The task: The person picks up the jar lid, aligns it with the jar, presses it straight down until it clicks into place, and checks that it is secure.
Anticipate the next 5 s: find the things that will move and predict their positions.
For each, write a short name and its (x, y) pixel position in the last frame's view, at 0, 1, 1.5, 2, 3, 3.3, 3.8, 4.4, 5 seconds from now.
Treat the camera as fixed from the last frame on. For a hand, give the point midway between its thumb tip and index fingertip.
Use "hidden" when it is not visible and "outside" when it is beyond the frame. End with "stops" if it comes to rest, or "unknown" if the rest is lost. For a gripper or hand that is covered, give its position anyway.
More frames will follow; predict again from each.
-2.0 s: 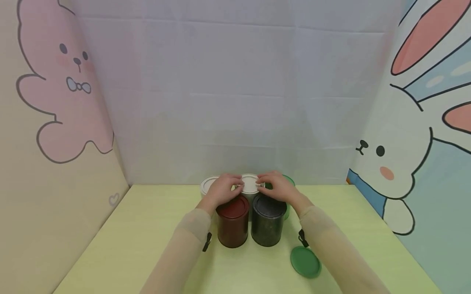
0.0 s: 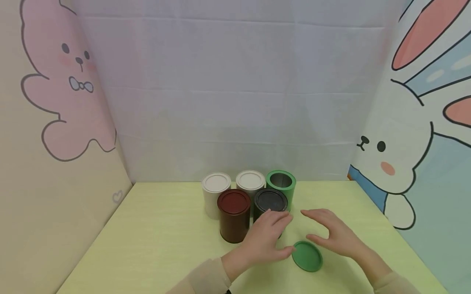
green round jar lid: (307, 256) (307, 256) (307, 256) (307, 256) (307, 257) (308, 256) (312, 252) (315, 239) (311, 215)
left hand: (292, 231) (301, 251) (303, 252) (302, 257) (299, 259) (299, 259) (303, 254) (305, 238) (301, 216)
right hand: (304, 224) (311, 250) (310, 254) (310, 257) (310, 258) (312, 258) (316, 255) (320, 240) (317, 216)

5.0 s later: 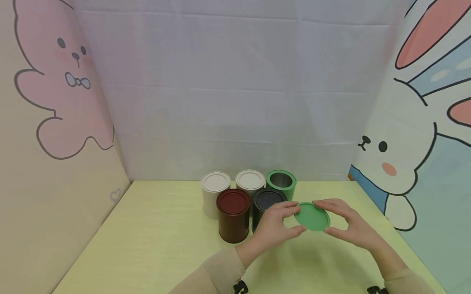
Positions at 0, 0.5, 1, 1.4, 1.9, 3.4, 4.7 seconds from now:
green round jar lid: (312, 216) (303, 198) (293, 188) (289, 177) (285, 172) (282, 177) (281, 178)
left hand: (301, 217) (292, 200) (284, 190) (281, 179) (278, 173) (275, 178) (280, 191)
right hand: (318, 217) (309, 199) (299, 189) (294, 180) (289, 173) (285, 177) (285, 178)

